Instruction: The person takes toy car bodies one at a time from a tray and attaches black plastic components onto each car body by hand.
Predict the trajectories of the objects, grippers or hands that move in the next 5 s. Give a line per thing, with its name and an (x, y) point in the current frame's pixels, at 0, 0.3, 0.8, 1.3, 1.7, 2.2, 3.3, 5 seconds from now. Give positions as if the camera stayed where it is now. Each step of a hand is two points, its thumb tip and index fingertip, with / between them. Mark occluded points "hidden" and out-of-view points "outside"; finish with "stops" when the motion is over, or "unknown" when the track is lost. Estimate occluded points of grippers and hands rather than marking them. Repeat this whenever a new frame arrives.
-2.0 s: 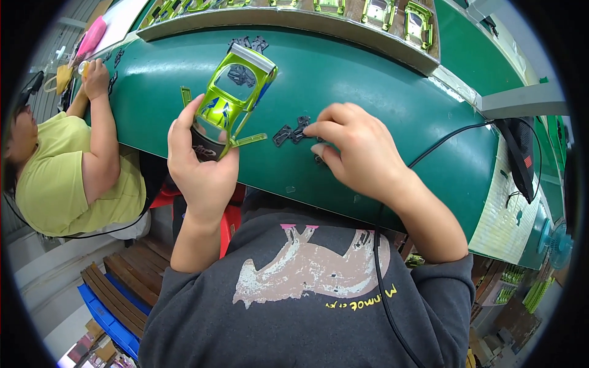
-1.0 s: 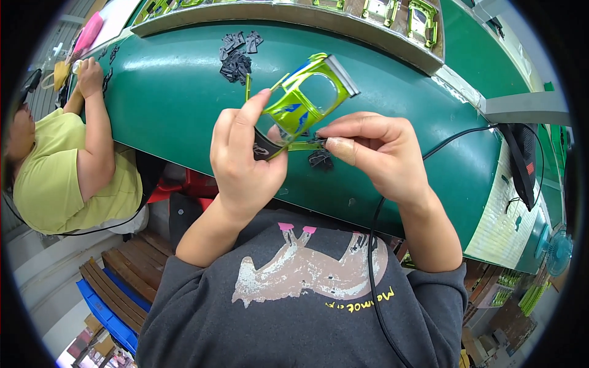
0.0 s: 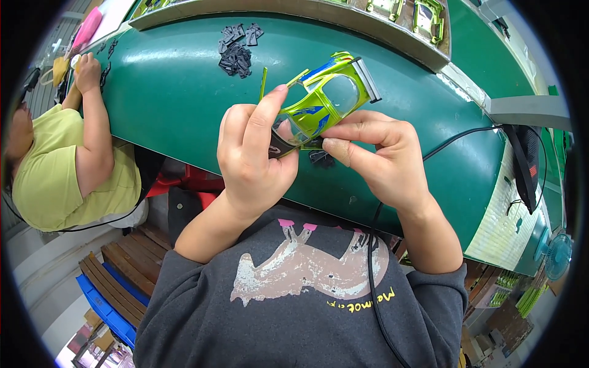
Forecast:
green toy car body: (318, 106) (321, 108) (313, 106) (311, 99) (304, 103) (308, 105) (245, 114) (339, 201)
black plastic door panel: (315, 143) (316, 146) (309, 148) (332, 140) (319, 150) (314, 151) (254, 159) (306, 230)
black plastic door panel: hidden hidden hidden hidden hidden hidden (332, 95) (333, 162)
left hand: (280, 123)/(284, 86) (281, 126)/(287, 89) (287, 134)/(284, 88) (302, 145)/(316, 125) (289, 151)/(296, 138) (286, 151)/(296, 143) (226, 149)/(214, 110) (311, 196)/(326, 133)
right hand: (333, 148)/(323, 133) (333, 149)/(321, 135) (318, 156)/(317, 143) (327, 145)/(333, 134) (320, 157)/(325, 141) (317, 155)/(324, 146) (303, 98)/(304, 88) (345, 166)/(357, 156)

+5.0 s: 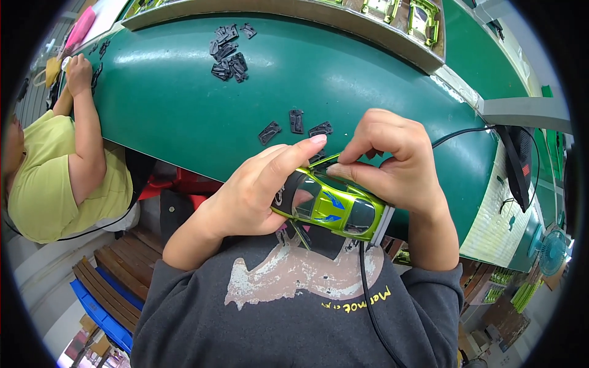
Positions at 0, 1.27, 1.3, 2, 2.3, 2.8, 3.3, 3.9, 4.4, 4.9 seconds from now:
green toy car body: (333, 204) (335, 224) (336, 224) (337, 221) (297, 112) (291, 121) (275, 110) (322, 218) (320, 204) (303, 169)
black plastic door panel: (301, 234) (302, 250) (302, 249) (298, 252) (235, 124) (248, 115) (220, 116) (287, 243) (287, 232) hidden
black plastic door panel: (327, 165) (332, 174) (332, 173) (322, 170) (318, 164) (311, 154) (304, 145) (314, 174) (312, 158) hidden
left hand: (305, 199)/(320, 136) (306, 211)/(315, 184) (305, 211)/(315, 184) (295, 216)/(310, 183) (270, 139)/(295, 137) (269, 132)/(296, 141) (246, 129)/(283, 134) (292, 206)/(303, 158) (287, 194)/(301, 139) (275, 178)/(292, 133)
right hand: (339, 168)/(351, 159) (331, 180)/(333, 164) (332, 182)/(333, 165) (330, 174)/(326, 157) (330, 166)/(325, 151) (321, 161)/(317, 147) (344, 124)/(345, 103) (326, 175)/(325, 162) (331, 178)/(323, 135) (323, 189)/(311, 137)

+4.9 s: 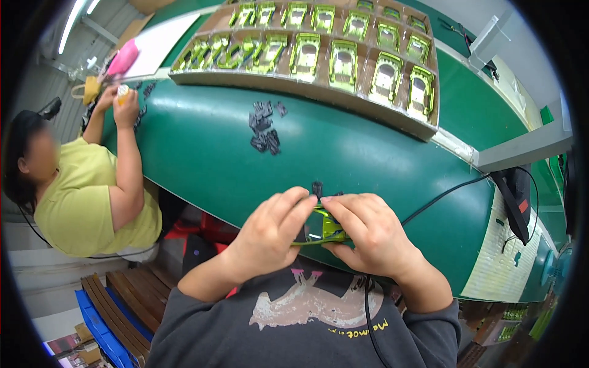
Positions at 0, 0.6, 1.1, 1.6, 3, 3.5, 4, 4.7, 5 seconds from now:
green toy car body: (320, 225) (199, 14) (219, 21) (219, 21) hidden hidden hidden hidden hidden
green toy car body: (365, 5) (365, 5) (365, 5) (365, 6) (322, 249) (323, 244) (318, 255) (305, 209) (298, 203)
left hand: (297, 231)/(312, 197) (199, 19)/(199, 25) (212, 21)/(197, 23) (362, 9)/(342, 3) (284, 225)/(325, 212) (292, 227)/(328, 193) (287, 243)/(327, 202) (278, 224)/(286, 195) (271, 216)/(279, 188)
right hand: (335, 241)/(327, 201) (341, 180)/(349, 156) (343, 175)/(347, 166) (338, 177)/(342, 169) (330, 268)/(304, 233) (333, 232)/(323, 217) (328, 237)/(326, 227) (317, 247)/(311, 233) (306, 244)/(302, 222)

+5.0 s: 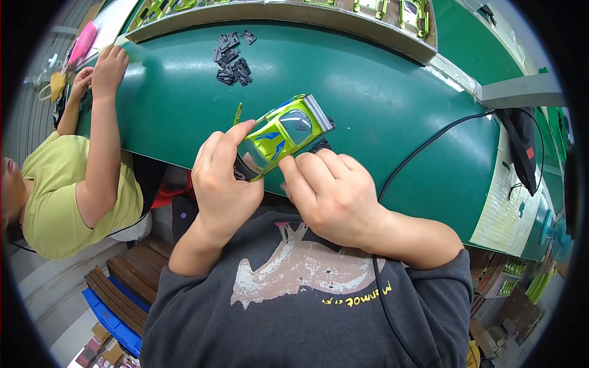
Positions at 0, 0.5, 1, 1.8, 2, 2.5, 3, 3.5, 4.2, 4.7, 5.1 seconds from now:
green toy car body: (279, 138) (249, 109) (253, 112) (286, 102) (297, 105) (304, 110) (307, 106) (305, 103) (300, 106) (294, 110) (300, 111)
black plastic door panel: (322, 126) (322, 126) (331, 116) (310, 132) (309, 142) (300, 150) (302, 147) (322, 148) (309, 152) (312, 152) (316, 151)
left hand: (249, 160)/(253, 124) (229, 142)/(221, 106) (239, 144)/(228, 108) (264, 130)/(259, 95) (267, 134)/(266, 97) (266, 139)/(271, 97) (283, 149)/(280, 99) (294, 153)/(301, 133) (285, 154)/(294, 145) (273, 150)/(261, 105) (279, 147)/(270, 105)
right hand: (294, 188)/(286, 161) (321, 135)/(311, 122) (332, 122)/(318, 101) (320, 129)/(318, 124) (317, 141)/(313, 133) (311, 157)/(301, 142) (310, 153)/(308, 141) (312, 154)/(324, 137) (310, 158)/(317, 147) (307, 163)/(310, 145) (305, 161)/(312, 147)

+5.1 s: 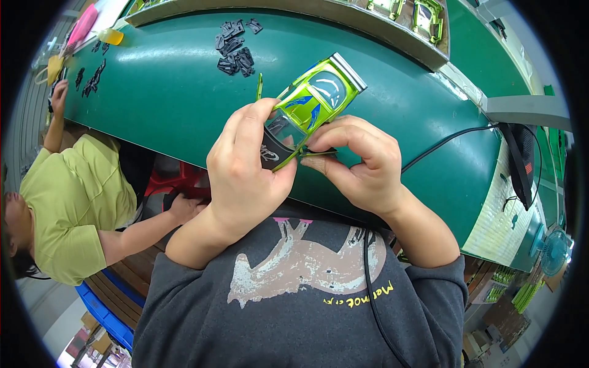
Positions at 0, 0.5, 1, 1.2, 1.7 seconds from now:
green toy car body: (306, 109) (213, 108) (193, 102) (227, 101) (312, 144)
black plastic door panel: (318, 151) (235, 151) (207, 146) (232, 150) (291, 189)
black plastic door panel: hidden hidden (262, 62) (322, 64) (362, 109)
left hand: (280, 144)/(275, 100) (206, 140)/(179, 120) (193, 127)/(167, 113) (223, 126)/(202, 103) (286, 159)/(289, 121)
right hand: (306, 160)/(316, 147) (288, 153)/(291, 129) (266, 70)/(276, 60) (322, 69)/(322, 57) (357, 116)/(360, 107)

